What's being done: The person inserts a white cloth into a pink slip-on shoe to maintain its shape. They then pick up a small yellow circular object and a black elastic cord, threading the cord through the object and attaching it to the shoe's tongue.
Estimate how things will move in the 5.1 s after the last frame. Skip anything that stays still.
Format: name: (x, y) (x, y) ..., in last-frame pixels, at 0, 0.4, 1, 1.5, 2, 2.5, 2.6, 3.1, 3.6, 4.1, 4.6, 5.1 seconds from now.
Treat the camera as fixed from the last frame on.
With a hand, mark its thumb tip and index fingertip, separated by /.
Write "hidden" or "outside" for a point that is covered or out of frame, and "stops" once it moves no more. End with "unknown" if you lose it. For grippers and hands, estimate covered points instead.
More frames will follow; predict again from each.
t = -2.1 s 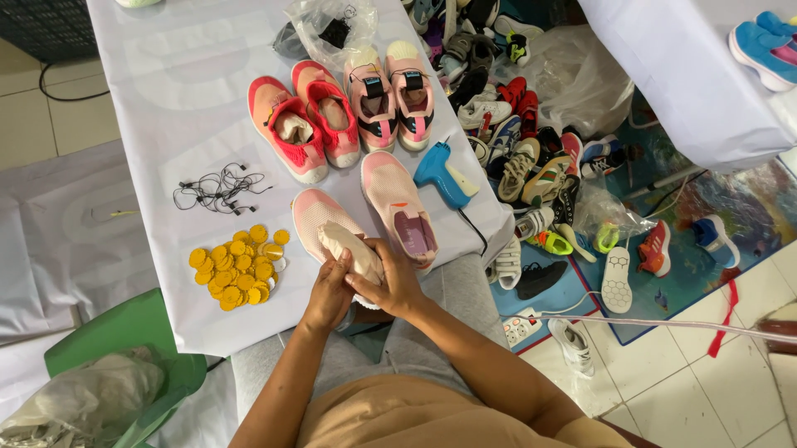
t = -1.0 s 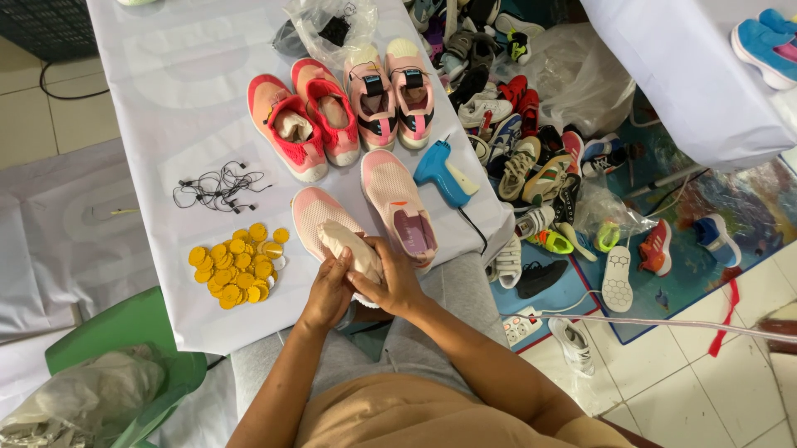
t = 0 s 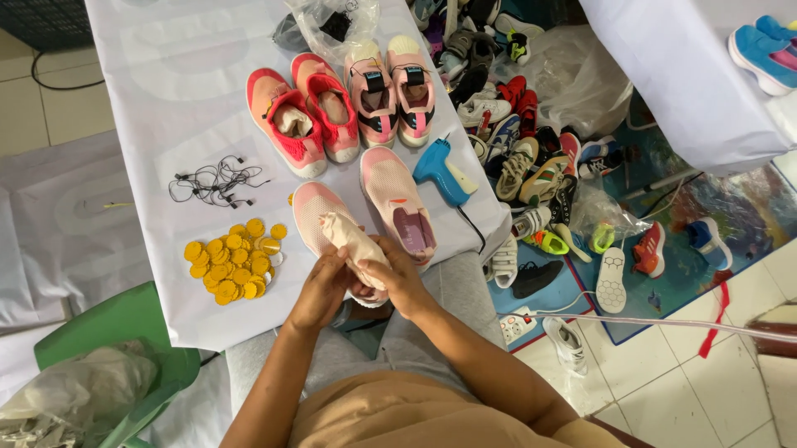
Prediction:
crumpled white cloth: (352, 245) (350, 252) (342, 262) (338, 274) (333, 277) (343, 280) (344, 279) (342, 283) (346, 272) (425, 220) (405, 236) (404, 260)
pink mesh slip-on shoe: (330, 227) (330, 227) (330, 227) (330, 227) (330, 227) (330, 227) (330, 227) (330, 227) (330, 227) (330, 227) (346, 221) (344, 220)
left hand: (340, 245)/(364, 245) (351, 261)/(356, 246) (344, 268)/(345, 260) (328, 274)/(339, 244) (334, 267)/(337, 243) (346, 275)/(353, 261) (346, 276)/(351, 263) (359, 283)/(354, 264) (364, 263)/(358, 252) (337, 238)/(329, 226) (364, 249)/(359, 217) (361, 245)/(369, 235)
right hand: (350, 271)/(354, 246) (364, 261)/(350, 255) (352, 276)/(342, 260) (359, 273)/(340, 292) (350, 279)/(343, 302) (350, 287)/(343, 301) (350, 285)/(342, 302) (358, 283)/(343, 304) (356, 285)/(354, 297) (409, 249)/(431, 211) (417, 259)/(427, 225) (413, 285)/(408, 246)

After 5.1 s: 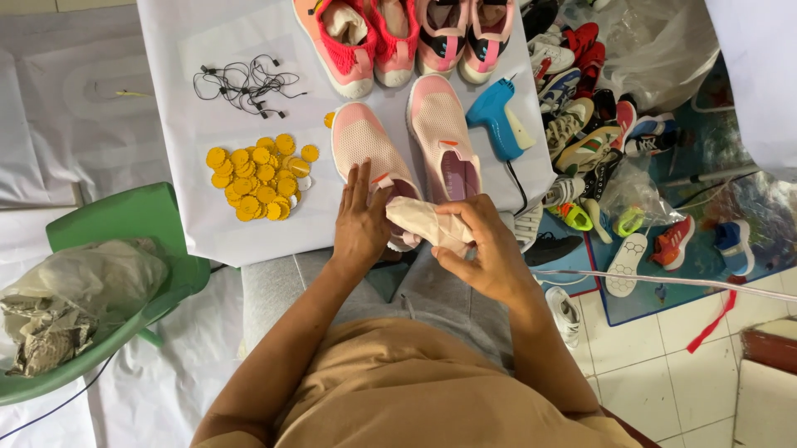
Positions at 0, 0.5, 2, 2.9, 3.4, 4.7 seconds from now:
crumpled white cloth: (430, 224) (414, 212) (405, 216) stops
left hand: (381, 200)/(391, 190) (382, 199)/(393, 184) (377, 200)/(389, 186) (383, 202)/(392, 198) (392, 209)/(389, 198) (397, 225)/(398, 196)
right hand: (436, 252)/(436, 209) (412, 240)/(417, 200) (408, 228)/(398, 214) (404, 217)/(405, 210) (404, 212)/(403, 204) (411, 215)/(402, 204)

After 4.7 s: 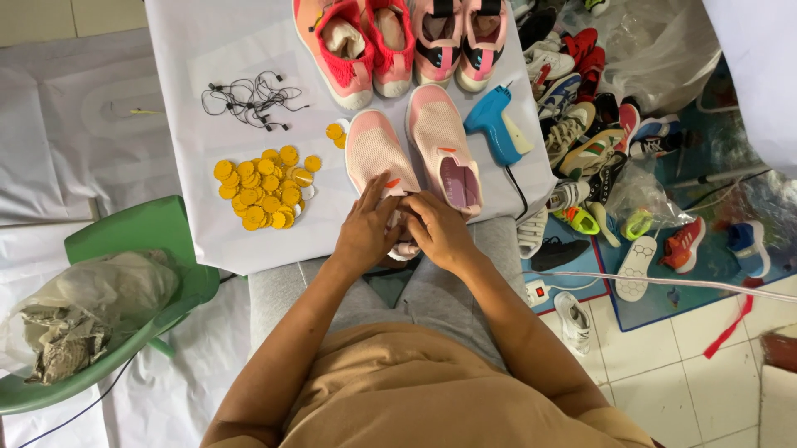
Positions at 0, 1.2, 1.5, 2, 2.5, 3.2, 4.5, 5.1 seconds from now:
left hand: (396, 230)/(397, 202) (395, 221)/(408, 205) (392, 221)/(408, 205) (391, 215)/(402, 222) (394, 219)/(405, 218) stops
right hand: (409, 220)/(400, 208) (418, 211)/(406, 211) (418, 210)/(408, 212) (417, 209)/(414, 218) stops

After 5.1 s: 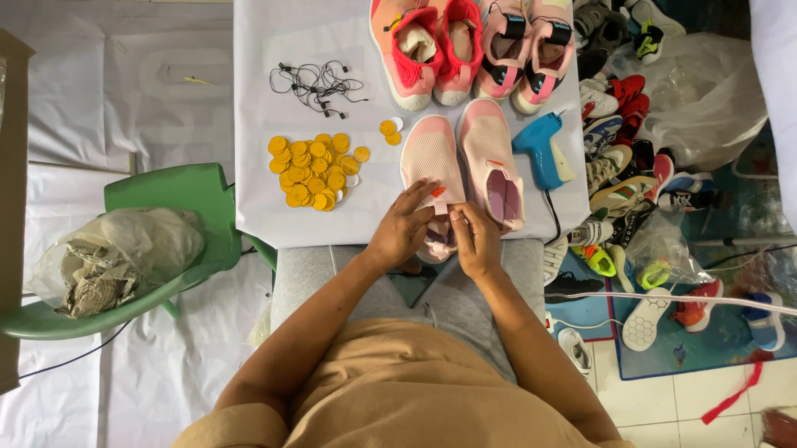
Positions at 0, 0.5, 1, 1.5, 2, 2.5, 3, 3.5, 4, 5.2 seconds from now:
small yellow disc: (387, 127) (387, 127) (387, 127) (373, 127) (369, 135) stops
small yellow disc: (394, 138) (394, 138) (394, 138) (381, 136) (390, 181) (389, 139) stops
left hand: (426, 220)/(438, 219) (381, 190)/(387, 175) (376, 190)/(383, 172) (388, 179)/(386, 150) (400, 221)/(393, 188) (401, 180)/(394, 148) (431, 226)/(441, 226) (426, 225)/(440, 217) (424, 224)/(438, 211) (428, 222)/(430, 214)

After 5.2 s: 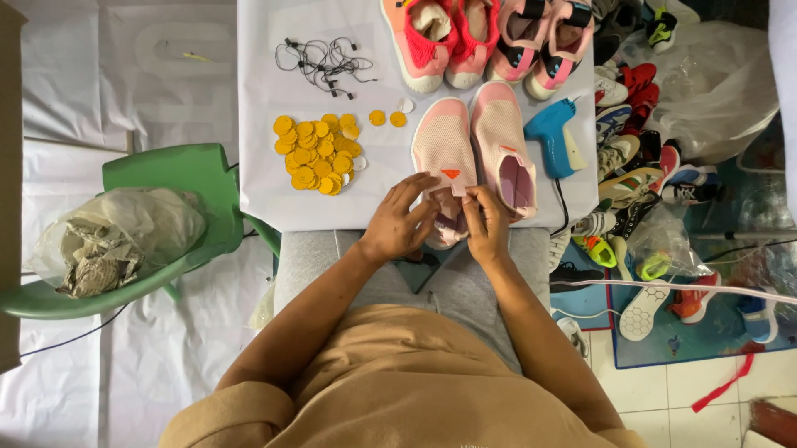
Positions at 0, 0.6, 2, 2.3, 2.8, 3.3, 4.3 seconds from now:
small yellow disc: (377, 118) (377, 118) (389, 144) (382, 142) stops
black elastic cord: hidden hidden hidden hidden hidden (386, 139) (479, 178)
tangle of black cords: (323, 65) (323, 65) (323, 65) (323, 65) (307, 61) (335, 66) (324, 68)
left hand: (435, 209)/(437, 202) (403, 169)/(401, 142) (385, 177)/(390, 169) (367, 113)/(374, 105) (355, 97)/(352, 89) (387, 139)/(390, 135) (352, 86)/(342, 54)
right hand: (466, 197)/(460, 197) (462, 199)/(457, 202) (463, 199)/(458, 200) (464, 201)/(462, 202) (394, 153)/(388, 139) (389, 144)/(387, 133) (502, 157)/(497, 150)

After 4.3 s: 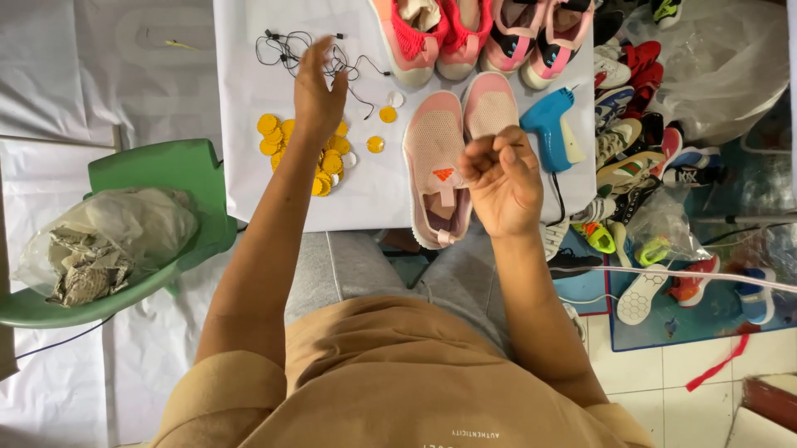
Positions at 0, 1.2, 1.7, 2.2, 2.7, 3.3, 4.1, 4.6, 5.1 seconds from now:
small yellow disc: (375, 144) (376, 136) (385, 137) (415, 146) (422, 153) (434, 158) (426, 159) (411, 160) (409, 154)
black elastic cord: (479, 174) (404, 205) (409, 181) (415, 182) (411, 189) (411, 188) (406, 187) (409, 178) (396, 181)
tangle of black cords: (311, 62) (309, 42) stops
left hand: (344, 77)/(332, 43) (377, 132)/(377, 125) (387, 133)/(388, 119) (407, 141)/(404, 136) (413, 150)/(417, 136) (412, 157)/(423, 146) (408, 157)/(420, 144) (405, 159)/(412, 159) (404, 148)/(409, 147)
right hand: (504, 152)/(499, 143) (410, 195)/(399, 194) (412, 155)/(398, 161) (419, 160)/(407, 169) (421, 158)/(409, 169) (424, 159)/(412, 173) (421, 163)/(410, 177) (414, 167)/(405, 176) (376, 198)/(378, 206)

